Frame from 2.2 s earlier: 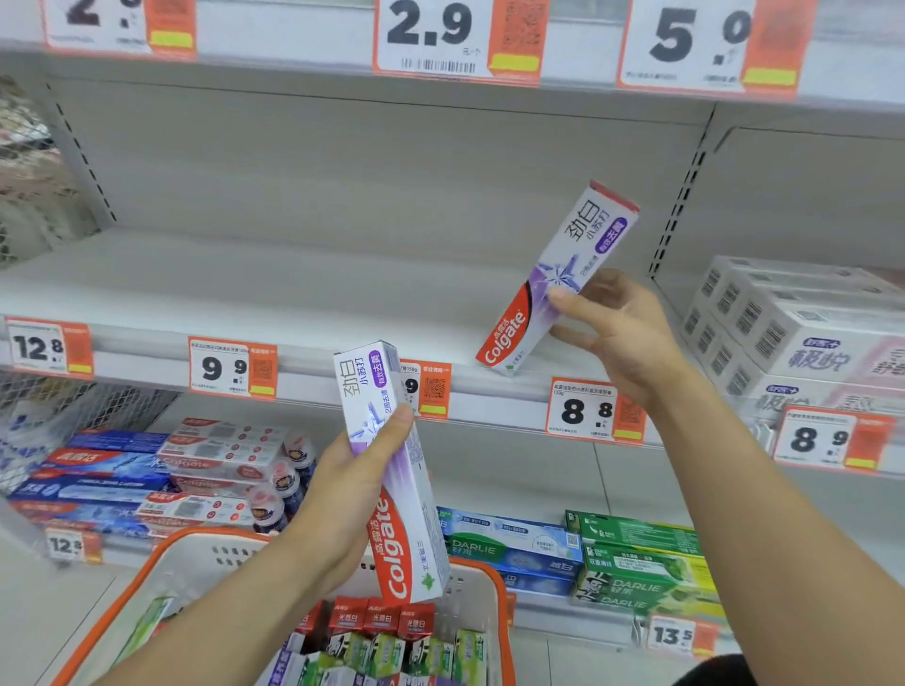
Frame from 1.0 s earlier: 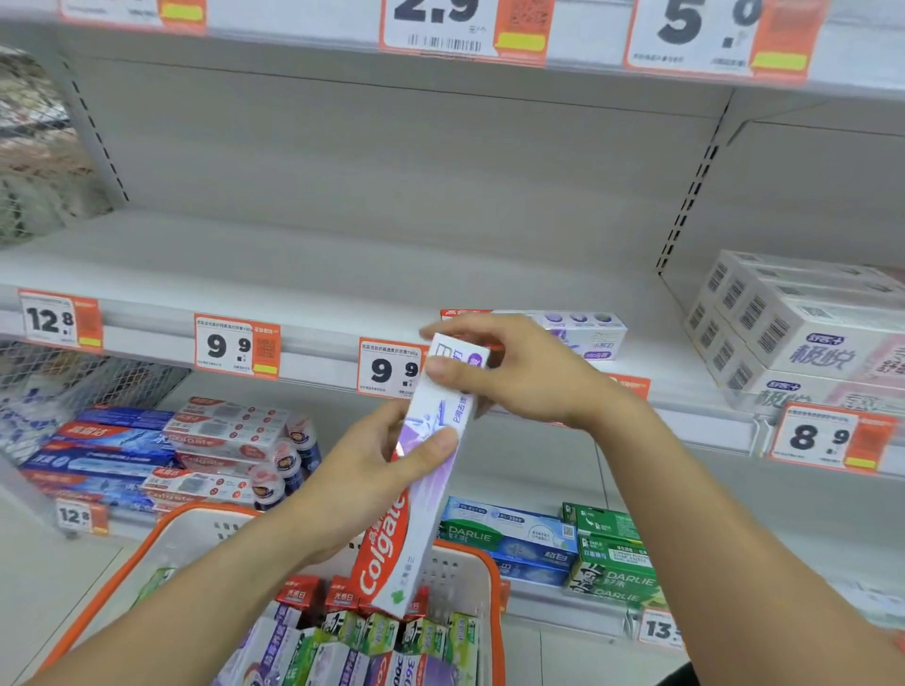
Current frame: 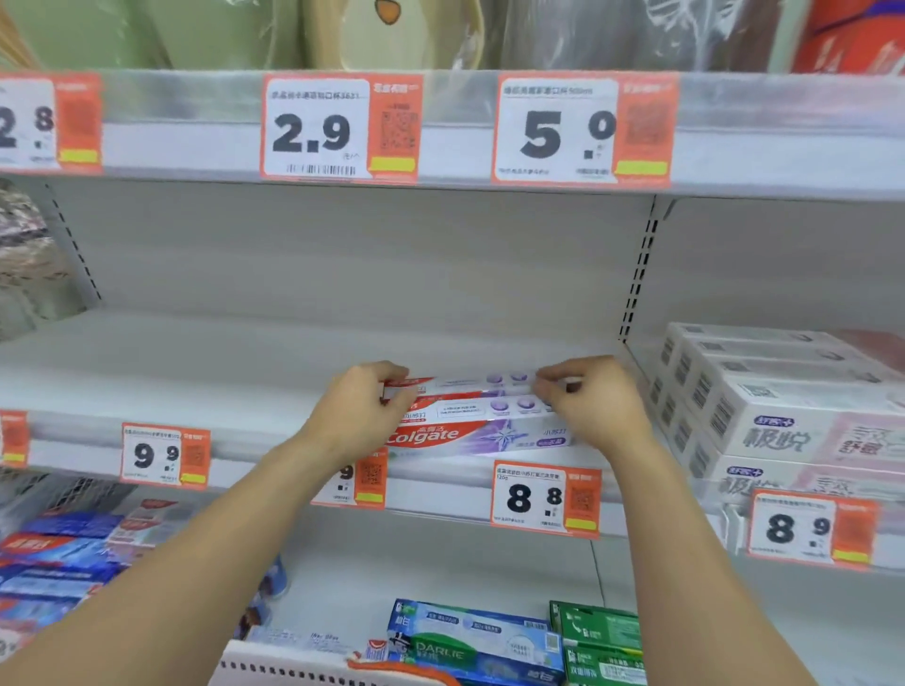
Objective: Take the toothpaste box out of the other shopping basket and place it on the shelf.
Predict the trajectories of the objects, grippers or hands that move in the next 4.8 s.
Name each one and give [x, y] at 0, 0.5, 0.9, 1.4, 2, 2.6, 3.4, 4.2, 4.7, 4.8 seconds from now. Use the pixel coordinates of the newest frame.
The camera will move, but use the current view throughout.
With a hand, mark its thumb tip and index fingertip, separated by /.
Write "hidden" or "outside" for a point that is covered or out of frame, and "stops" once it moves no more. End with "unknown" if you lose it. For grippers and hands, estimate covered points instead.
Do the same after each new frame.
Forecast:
white and purple Colgate toothpaste box: [474, 427] [499, 437] [540, 447] [569, 451] [558, 449] stops
white and purple Colgate toothpaste box: [470, 385] [495, 395] [536, 404] [562, 409] [556, 394] stops
left hand: [414, 386]/[410, 370] [446, 430]/[433, 386] [486, 448]/[474, 392] [501, 449]/[492, 398] [477, 464]/[474, 420] outside outside outside outside outside
right hand: [536, 381]/[538, 373] [545, 442]/[571, 425] [557, 462]/[554, 402] [591, 476]/[594, 410] [542, 470]/[530, 442] outside outside/[228, 667] outside outside outside

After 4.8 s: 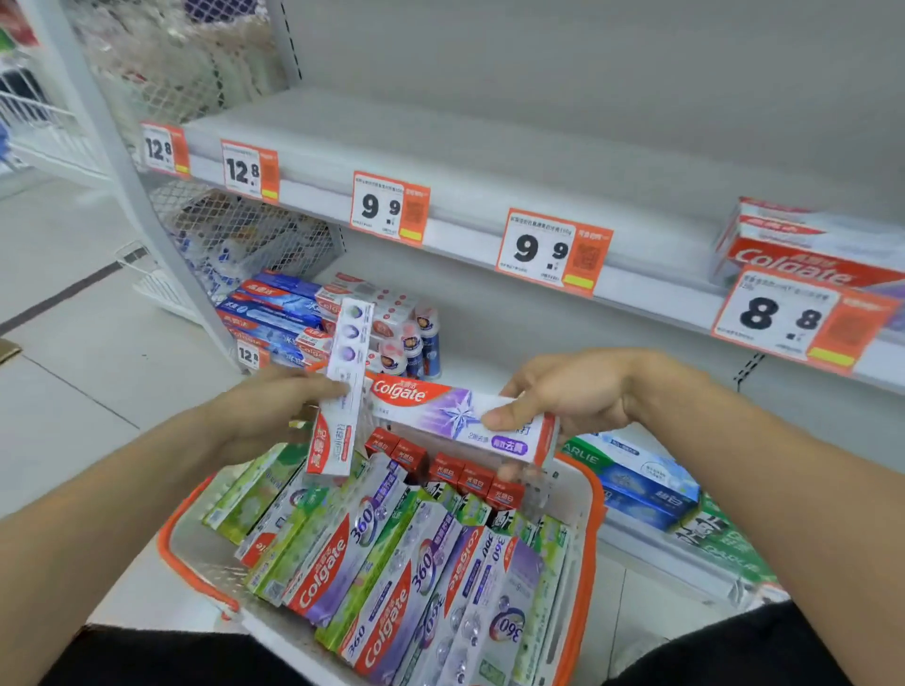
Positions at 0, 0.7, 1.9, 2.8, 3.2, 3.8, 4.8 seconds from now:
white and purple Colgate toothpaste box: [460, 416] [802, 152] [847, 178] stops
white and purple Colgate toothpaste box: [341, 389] [493, 260] [739, 275] [843, 213] [871, 226] [856, 229] [857, 215]
left hand: [347, 390]/[350, 400] [518, 248]/[515, 251] [611, 322]/[585, 272] [767, 225]/[756, 169] [787, 233]/[799, 211] [765, 235]/[764, 215] [434, 551]/[409, 527]
right hand: [489, 436]/[494, 449] [871, 208]/[898, 136] [868, 276]/outside outside outside outside [489, 540]/[500, 509]

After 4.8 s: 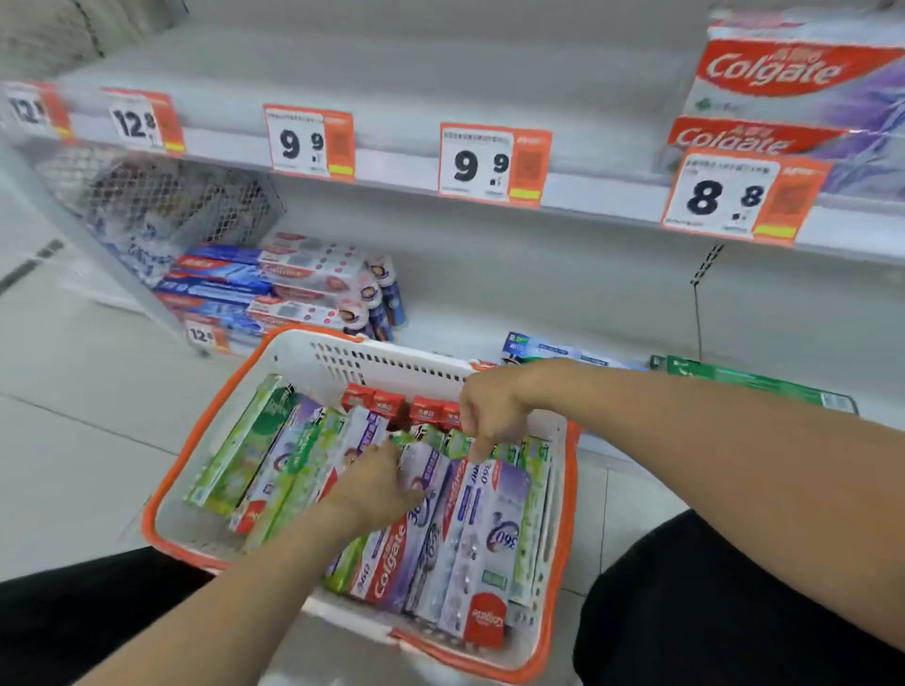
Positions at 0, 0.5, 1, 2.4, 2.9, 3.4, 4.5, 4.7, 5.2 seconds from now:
Colgate 360 box with purple label: [400, 530] [410, 513] [387, 491] [115, 271] [138, 200] [40, 134] outside outside outside
Colgate 360 box with green label: [485, 552] [485, 552] [486, 556] [215, 224] [287, 211] [224, 166] [143, 62] [143, 62] [220, 84]
left hand: [423, 489]/[395, 472] [420, 490]/[412, 480] [407, 466]/[418, 435] [189, 210]/[240, 220] [231, 207]/[242, 171] [109, 99]/[179, 147] outside [48, 65]/outside [92, 87]/[69, 30]

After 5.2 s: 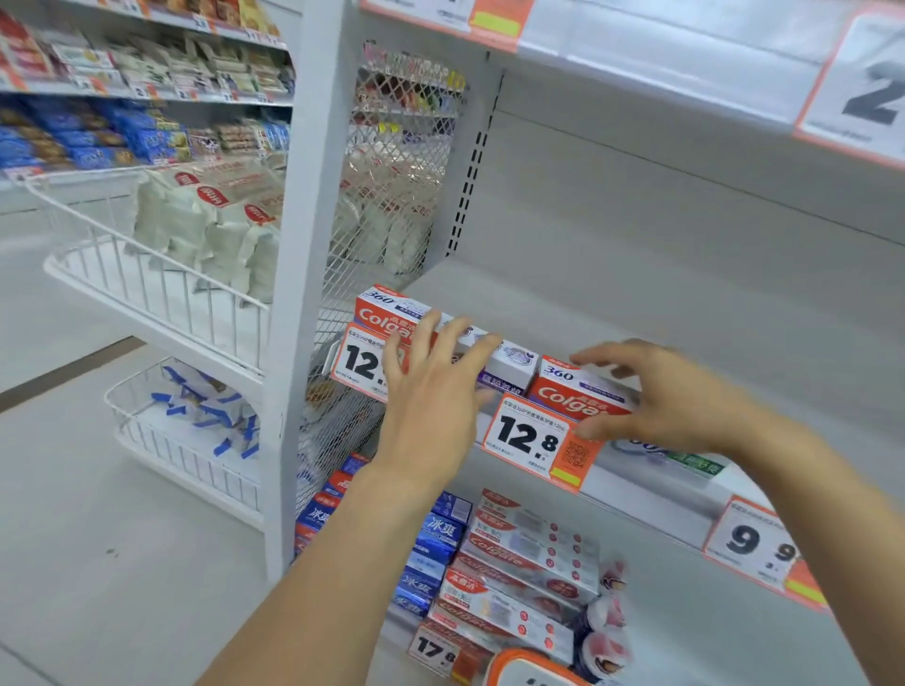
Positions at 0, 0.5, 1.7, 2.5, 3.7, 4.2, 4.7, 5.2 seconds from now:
Colgate 360 box with purple label: hidden hidden outside outside outside outside [595, 641] [606, 632]
Colgate 360 box with green label: hidden hidden outside outside outside [860, 490] [626, 375] [626, 384]
left hand: [491, 385]/[497, 330] [497, 383]/[497, 332] outside outside outside [719, 625]/[671, 565] [673, 561]/[628, 509] [684, 556]/[638, 500]
right hand: [574, 432]/[564, 360] [581, 432]/[576, 362] outside outside outside [850, 544]/[893, 476] [644, 390]/[635, 356] [643, 399]/[634, 379]

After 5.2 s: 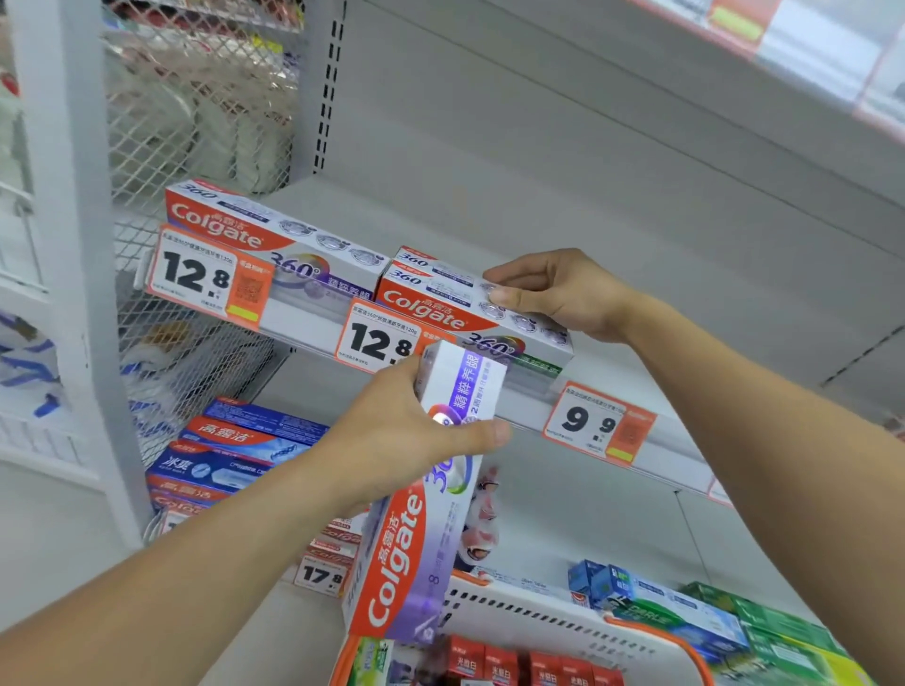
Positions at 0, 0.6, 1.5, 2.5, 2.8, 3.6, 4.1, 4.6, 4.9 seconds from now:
Colgate 360 box with purple label: [424, 495] [435, 524] [392, 142] [318, 216] [302, 214] [302, 214] [302, 214] hidden hidden
Colgate 360 box with green label: [478, 287] [451, 275] stops
left hand: [509, 426]/[477, 387] [523, 521]/[499, 459] [365, 301]/[343, 240] [385, 281]/[334, 219] [400, 286]/[381, 214] [402, 292]/[413, 238] [512, 653]/[508, 631] outside outside
right hand: [493, 301]/[489, 285] [517, 435]/[498, 390] [435, 169]/[456, 150] [372, 244]/[372, 229] [425, 308]/[435, 252] [446, 321]/[449, 265] outside outside outside

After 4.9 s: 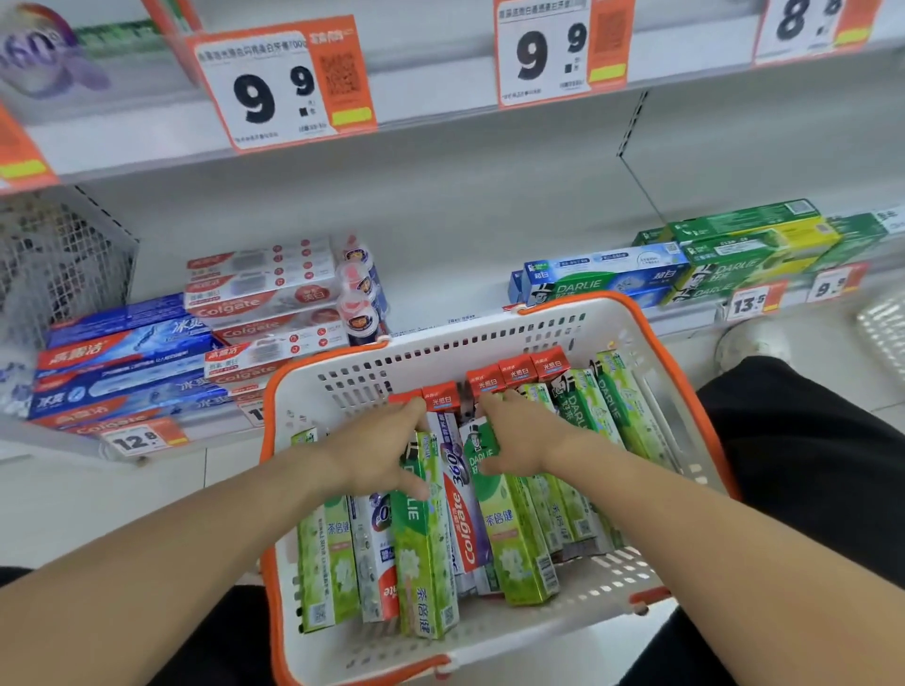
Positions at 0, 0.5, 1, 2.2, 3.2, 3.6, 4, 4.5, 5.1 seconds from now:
green Darlie toothpaste box: [509, 516] [506, 484] [504, 356] [491, 265] outside outside outside outside outside
green Darlie toothpaste box: [423, 545] [418, 532] [440, 510] [413, 409] [360, 65] outside outside outside outside
left hand: [436, 496]/[428, 430] [433, 508]/[423, 444] [513, 430]/[469, 342] [435, 217]/[405, 259] outside/[207, 24] outside outside outside [467, 13]/outside
right hand: [478, 468]/[475, 406] [494, 431]/[483, 384] [472, 311]/[535, 315] [539, 305]/[520, 241] [500, 101]/[479, 48] outside outside [535, 10]/outside outside

